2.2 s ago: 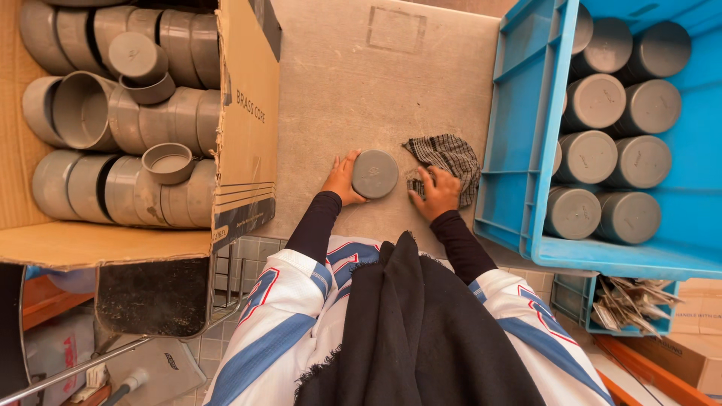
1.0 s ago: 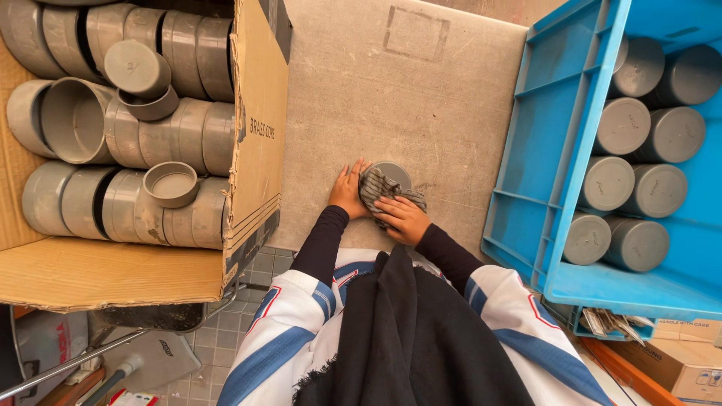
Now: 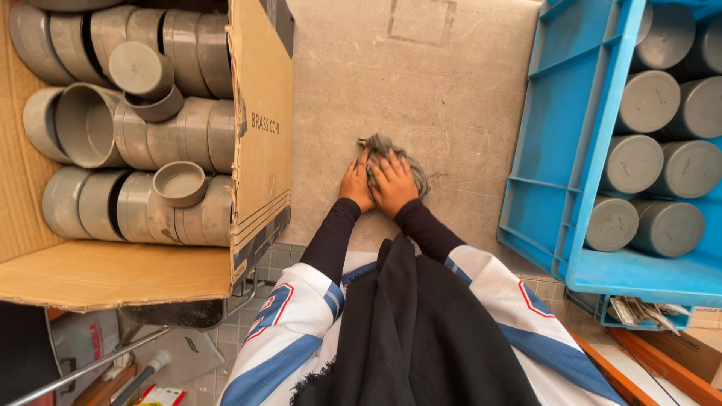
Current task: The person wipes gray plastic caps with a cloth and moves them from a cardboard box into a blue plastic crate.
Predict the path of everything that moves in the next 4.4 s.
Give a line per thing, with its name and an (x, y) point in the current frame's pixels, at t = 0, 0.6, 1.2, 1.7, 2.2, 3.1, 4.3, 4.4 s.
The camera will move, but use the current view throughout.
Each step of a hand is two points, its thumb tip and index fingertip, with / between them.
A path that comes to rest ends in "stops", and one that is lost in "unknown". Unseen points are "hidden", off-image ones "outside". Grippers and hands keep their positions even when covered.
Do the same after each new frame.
gray plastic cap: (389, 175) (391, 175) (392, 176) (423, 158) (432, 147) (427, 157) (386, 164) (390, 167)
gray striped cloth: (393, 165) (395, 172) (414, 160) (401, 162) (422, 133) (446, 159) (393, 157) (401, 162)
left hand: (394, 203)/(371, 144) (387, 200)/(366, 143) (398, 208)/(391, 151) (394, 201)/(388, 166) (410, 182)/(400, 121) (445, 191)/(427, 127) (408, 203)/(370, 135) (410, 209)/(379, 139)
right hand: (363, 185)/(361, 157) (366, 195)/(366, 169) (393, 177)/(403, 154) (373, 174)/(384, 156) (396, 159)/(412, 129) (458, 153)/(454, 149) (401, 181)/(405, 158) (404, 185)/(410, 163)

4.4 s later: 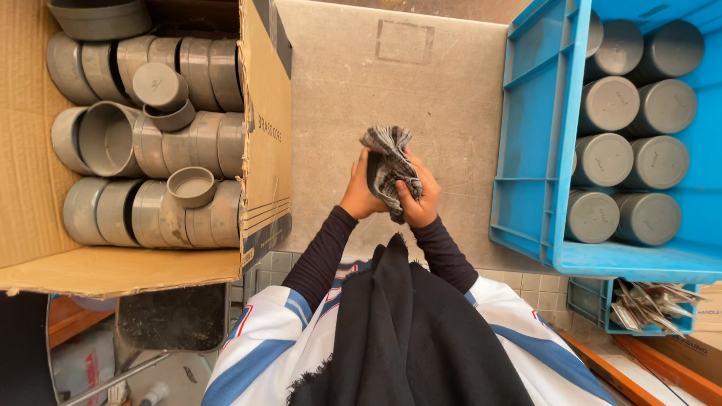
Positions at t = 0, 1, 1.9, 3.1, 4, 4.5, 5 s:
gray plastic cap: (382, 175) (407, 180) (407, 185) (400, 206) (398, 203) (378, 189) (382, 192)
gray striped cloth: (391, 167) (446, 156) (440, 153) (398, 174) (413, 153) (386, 179) (394, 185)
left hand: (403, 212)/(371, 151) (379, 202)/(385, 174) (387, 209)/(383, 188) (383, 209)/(385, 193) (386, 189)/(408, 180) (358, 162)/(395, 157) (373, 170)/(398, 170)
right hand: (396, 187)/(400, 168) (435, 174)/(447, 177) (436, 171)/(446, 170) (414, 202)/(401, 189) (415, 177)/(415, 168) (390, 182)/(399, 161) (400, 182)/(385, 171)

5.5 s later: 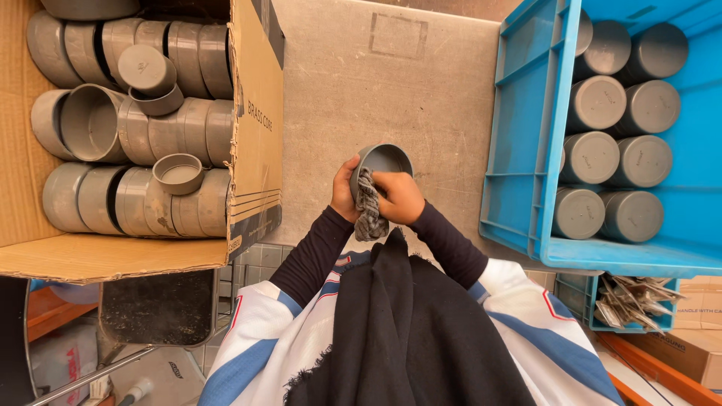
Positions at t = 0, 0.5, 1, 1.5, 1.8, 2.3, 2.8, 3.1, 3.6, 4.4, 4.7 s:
gray plastic cap: (382, 173) (369, 170) (380, 170) (373, 166) (380, 169) (378, 170) (372, 174) (376, 183) (373, 169) (384, 170) (396, 164)
gray striped cloth: (369, 206) (359, 192) (371, 189) (384, 198) (373, 193) (380, 211) (373, 179) (377, 187) (386, 186) (406, 141) (372, 149)
left hand: (361, 145)/(388, 150) (349, 145)/(375, 149) (361, 151)/(390, 150) (372, 155)/(377, 126) (366, 145)/(389, 144) (363, 146)/(386, 147) (361, 149)/(381, 146) (367, 158)/(390, 158) (364, 140)/(386, 152) (357, 158)/(378, 154) (364, 153)/(387, 151)
right hand: (373, 193)/(376, 200) (365, 206)/(367, 200) (363, 181)/(366, 173) (373, 190)/(382, 192) (360, 185)/(365, 180) (382, 202)/(384, 200) (385, 184)/(389, 183) (368, 177)/(373, 178) (371, 214)/(375, 189) (388, 154)/(387, 130) (356, 171)/(342, 154)

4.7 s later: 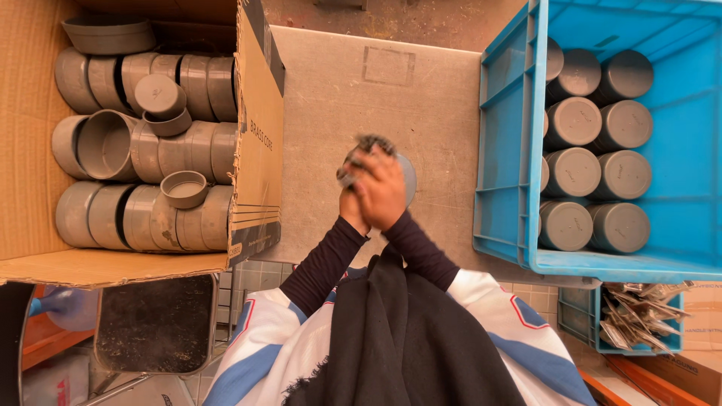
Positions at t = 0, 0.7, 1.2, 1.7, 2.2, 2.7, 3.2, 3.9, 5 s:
gray plastic cap: (389, 180) (401, 189) (407, 202) (391, 186) (388, 196) (383, 193) (378, 196) (478, 181) (595, 67)
gray striped cloth: (364, 161) (383, 163) (417, 187) (424, 177) (421, 192) (380, 168) (399, 186) (399, 196) (399, 196)
left hand: (359, 171)/(381, 169) (368, 159)/(383, 156) (387, 186)/(400, 190) (368, 186)/(376, 188) (374, 157)/(382, 178) (358, 163)/(369, 158) (347, 165)/(364, 175) (473, 213)/(468, 145) (616, 90)/(609, 33)
right hand: (351, 185)/(338, 170) (365, 188)/(366, 187) (405, 164)/(402, 160) (426, 152)/(411, 138) (405, 179)/(392, 169) (349, 188)/(349, 167) (399, 156)/(391, 158) (474, 231)/(538, 159) (596, 84)/(654, 42)

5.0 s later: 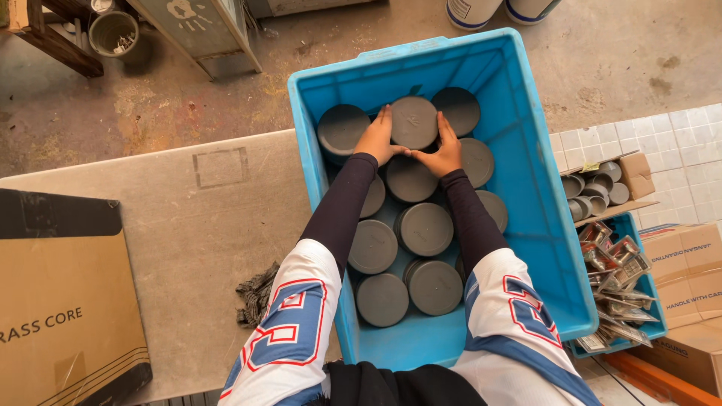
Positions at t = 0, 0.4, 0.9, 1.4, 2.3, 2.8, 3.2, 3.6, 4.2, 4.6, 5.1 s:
gray plastic cap: (413, 123) (406, 119) (403, 120) stops
left hand: (419, 156)/(394, 100) (409, 151)/(389, 98) (400, 153)/(389, 87) (364, 143)/(369, 102) (355, 200)/(333, 136) (37, 385)/outside outside outside outside outside outside
right hand: (401, 152)/(439, 99) (396, 142)/(434, 89) (381, 143)/(427, 86) (381, 146)/(427, 90) (325, 162)/(339, 121) (45, 329)/(10, 315) outside outside outside outside outside

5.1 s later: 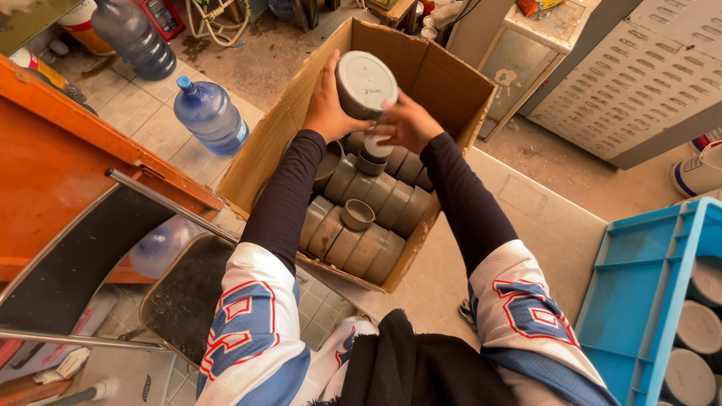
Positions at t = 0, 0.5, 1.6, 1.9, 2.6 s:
gray striped cloth: (466, 312) (466, 312) (499, 305) (507, 309) (483, 289)
gray plastic cap: (367, 86) (351, 102) (474, 281) stops
left hand: (384, 126)/(342, 41) (370, 144)/(333, 72) (494, 313)/(467, 261) (490, 314)/(465, 265) (459, 304)/(476, 262)
right hand: (382, 119)/(383, 89) (428, 152)/(425, 153) (491, 303)/(493, 295) (501, 315)/(513, 311) (480, 285)/(497, 268)

